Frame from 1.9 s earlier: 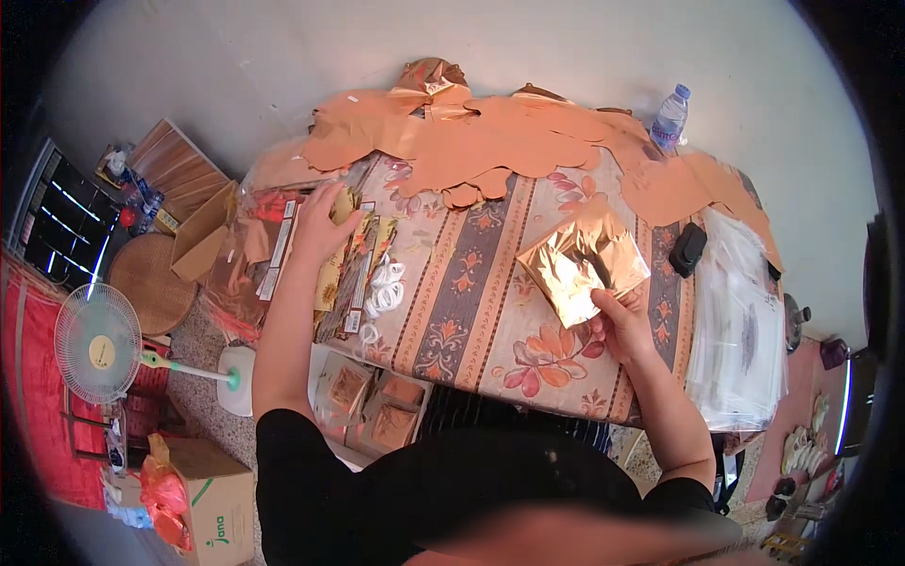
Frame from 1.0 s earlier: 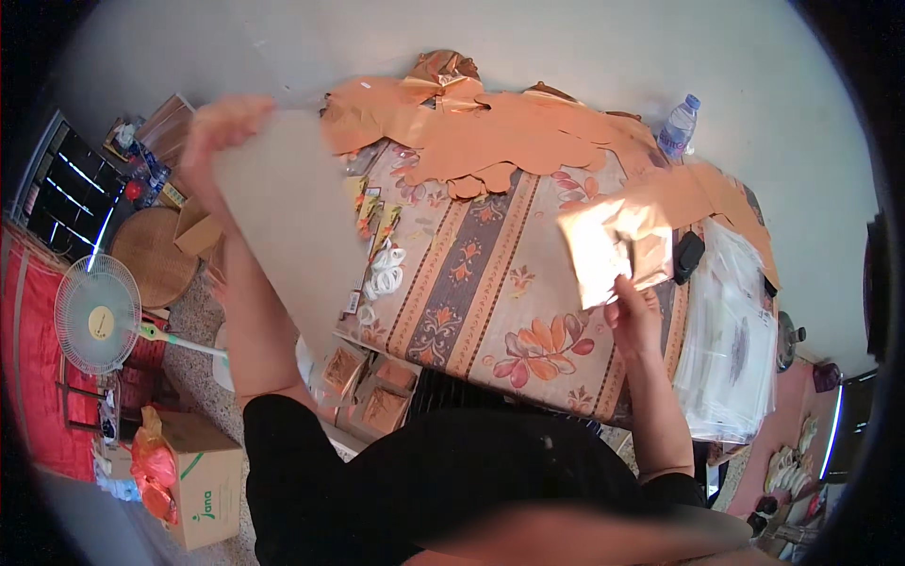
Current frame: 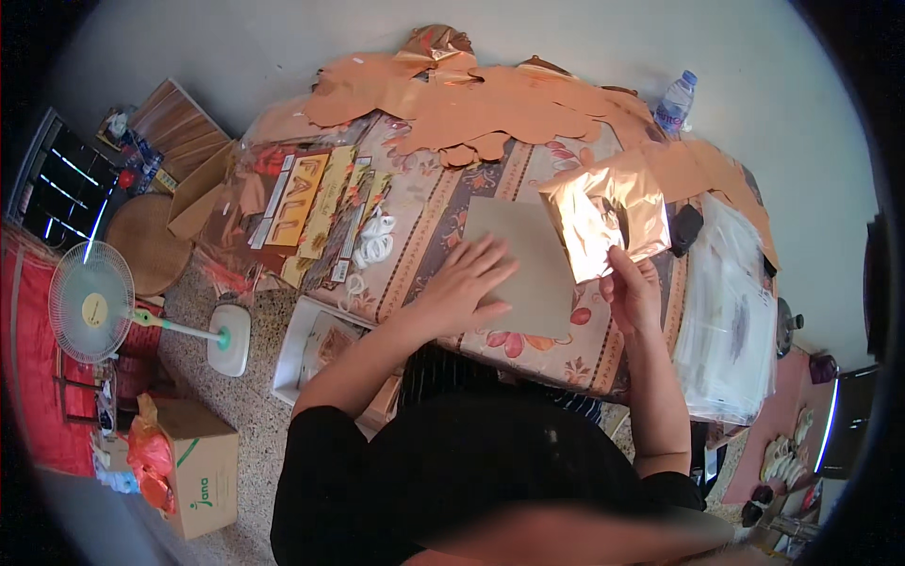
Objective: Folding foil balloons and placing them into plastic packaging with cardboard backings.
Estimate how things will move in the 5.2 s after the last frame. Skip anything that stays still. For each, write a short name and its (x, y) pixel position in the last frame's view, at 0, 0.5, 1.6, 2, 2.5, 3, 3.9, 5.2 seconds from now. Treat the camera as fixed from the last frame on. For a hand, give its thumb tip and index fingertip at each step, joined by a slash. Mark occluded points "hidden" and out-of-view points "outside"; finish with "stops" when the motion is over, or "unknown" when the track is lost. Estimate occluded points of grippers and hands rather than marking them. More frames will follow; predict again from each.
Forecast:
folded copper foil balloon: (605, 215) (556, 237) (545, 236) (552, 231) (553, 234) (554, 234) (542, 267) (530, 284)
cardboard backing card: (518, 267) (507, 269) (501, 266) (510, 262) (512, 279) (525, 291) stops
left hand: (504, 306)/(512, 261) (470, 255)/(454, 237) (467, 229)/(458, 218) (466, 232)/(457, 223) (467, 240)/(457, 242) (388, 224)/(385, 221) (457, 250)/(461, 240) (492, 328)/(507, 274)
right hand: (616, 248)/(612, 255) (570, 266)/(571, 281) (559, 265)/(559, 279) (565, 260)/(563, 273) (566, 263)/(564, 275) (568, 264)/(568, 277) (570, 276)/(574, 288) (531, 321)/(561, 250)

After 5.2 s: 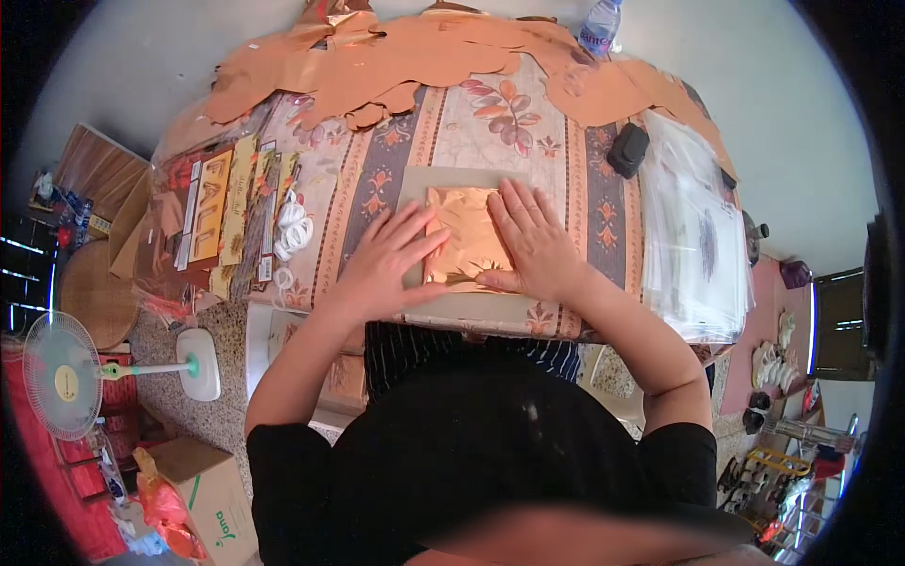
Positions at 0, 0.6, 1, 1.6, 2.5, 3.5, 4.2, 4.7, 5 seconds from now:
folded copper foil balloon: (471, 236) (487, 237) (540, 217) (539, 219) (532, 213) (541, 219) hidden hidden hidden
cardboard backing card: (471, 243) (471, 243) (471, 243) (471, 243) (471, 243) (471, 243) (471, 243) (528, 219) (532, 220)
clear plastic packaging bag: hidden hidden hidden hidden (700, 249) (557, 147) (397, 199) stops
left hand: (441, 291)/(444, 231) (434, 312)/(441, 266) (489, 283)/(502, 238) (516, 252)/(524, 170) (676, 305)/(675, 292) (501, 155)/(511, 145) (425, 272)/(424, 239) (486, 175)/(473, 176) (496, 168)/(483, 153)
right hand: (481, 276)/(499, 193) (495, 274)/(512, 192) (544, 222)/(566, 177) (540, 229)/(563, 178) (531, 237)/(547, 182) (542, 229)/(557, 182) unknown

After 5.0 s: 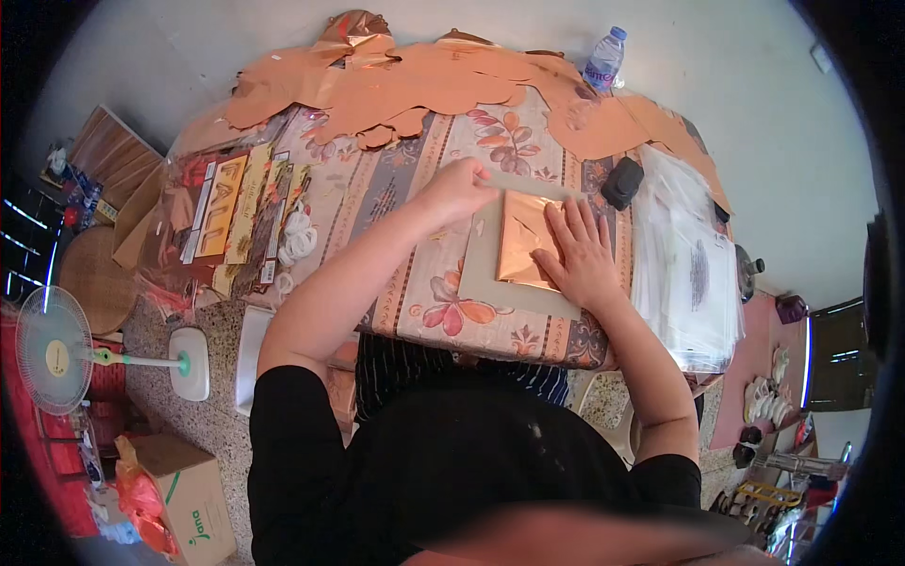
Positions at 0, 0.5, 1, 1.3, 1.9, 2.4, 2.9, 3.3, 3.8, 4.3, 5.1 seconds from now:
folded copper foil balloon: hidden (541, 240) (523, 248) (521, 248) hidden hidden hidden hidden (520, 247) (521, 247) hidden
left hand: (493, 194)/(482, 179) (498, 201)/(495, 198) (438, 237)/(428, 212) (442, 239)/(430, 221) (443, 234)/(433, 230) (434, 221)/(427, 218) (432, 216)/(425, 214) (453, 243)/(456, 237) (436, 266)/(441, 264) (443, 287)/(442, 286) (431, 300)/(432, 299)

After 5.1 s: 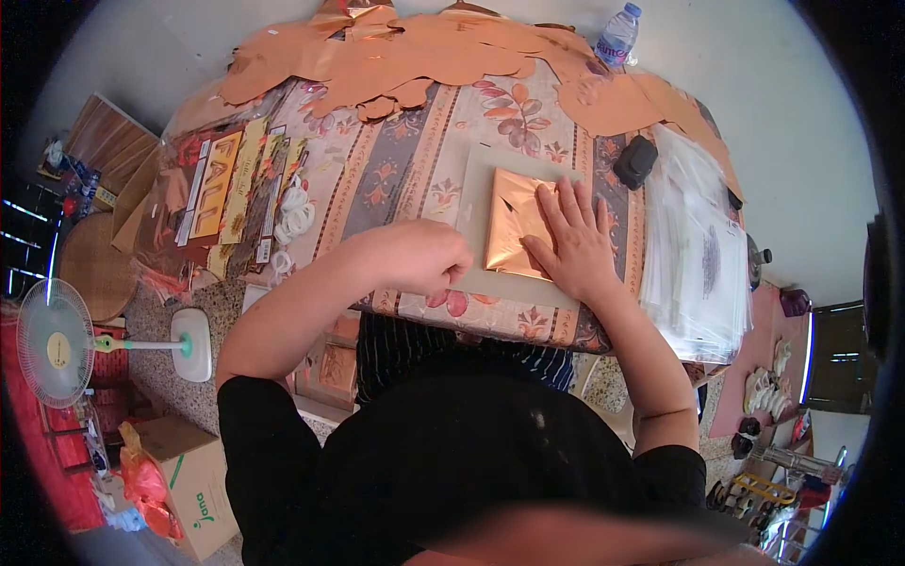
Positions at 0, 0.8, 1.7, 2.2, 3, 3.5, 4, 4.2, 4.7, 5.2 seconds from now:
folded copper foil balloon: hidden (530, 225) (524, 228) (517, 230) (529, 231) (528, 230) (516, 229) (507, 230) stops
cardboard backing card: hidden (521, 229) (519, 229) (517, 230) (522, 231) (522, 229) (510, 228) (503, 225) stops
clear plastic packaging bag: (400, 202) (404, 206) (409, 207) (415, 208) (429, 208) (424, 203) (408, 202) stops
left hand: (435, 278)/(437, 276) (477, 217)/(486, 204) (484, 218)/(485, 201) (502, 252)/(509, 194) (488, 265)/(494, 223) (463, 234)/(477, 232) (475, 236)/(484, 228) (475, 238)/(482, 231) (481, 253)/(478, 180) (484, 258)/(488, 178)

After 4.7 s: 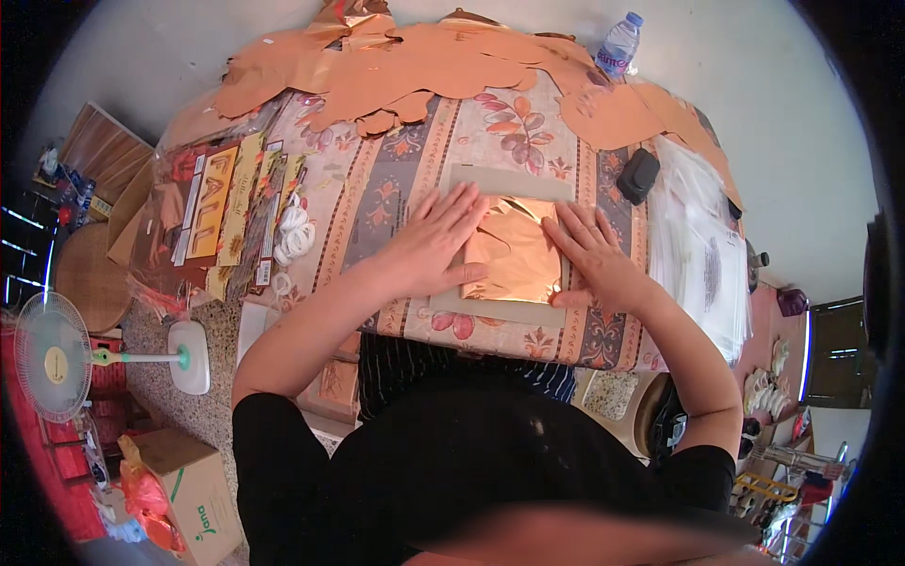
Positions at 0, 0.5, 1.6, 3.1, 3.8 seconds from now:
clear plastic packaging bag: (400, 228) (405, 226) (419, 229) (428, 228) (439, 231)
left hand: (485, 271)/(481, 197) (488, 276)/(492, 195) (495, 286)/(495, 206) (483, 292)/(482, 199) (494, 295)/(494, 209)

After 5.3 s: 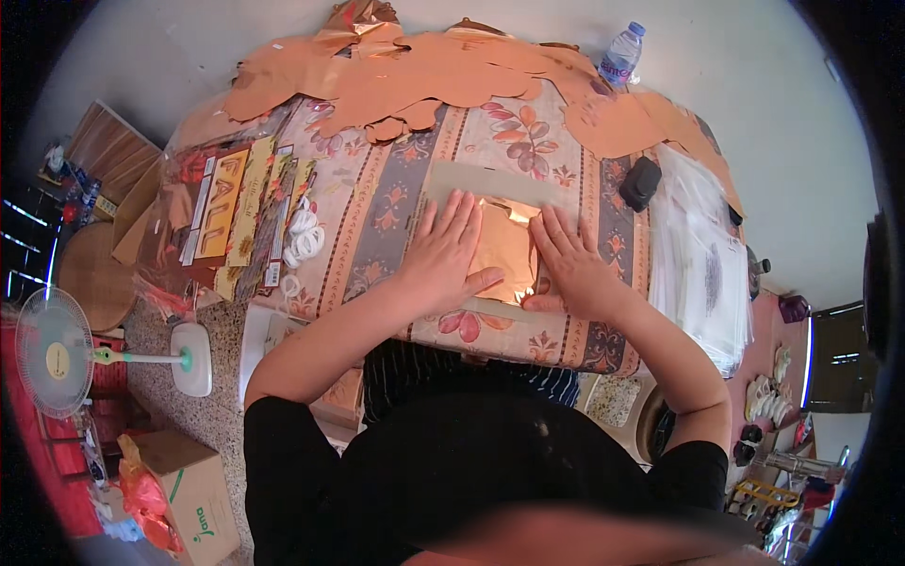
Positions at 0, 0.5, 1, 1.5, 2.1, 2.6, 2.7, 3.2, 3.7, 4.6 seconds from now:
folded copper foil balloon: (491, 249) (476, 246) (439, 234) (466, 224) (477, 218) (471, 207) (469, 207) (471, 203) (469, 203) (477, 196)
cardboard backing card: (484, 241) (469, 239) (431, 227) (462, 219) (484, 216) (476, 204) (473, 204) (474, 199) (474, 201) (479, 193)
clear plastic packaging bag: (450, 238) (456, 238) (431, 230) (466, 226) (485, 223) (478, 211) (476, 211) (477, 204) (475, 204) (480, 196)
left hand: (499, 273)/(471, 203) (499, 279)/(482, 206) (480, 280)/(473, 217) (479, 285)/(497, 246) (499, 318)/(504, 285) (494, 322)/(508, 288) (494, 320)/(507, 288) (474, 251)/(472, 213) (473, 254)/(471, 217) (509, 237)/(519, 217)

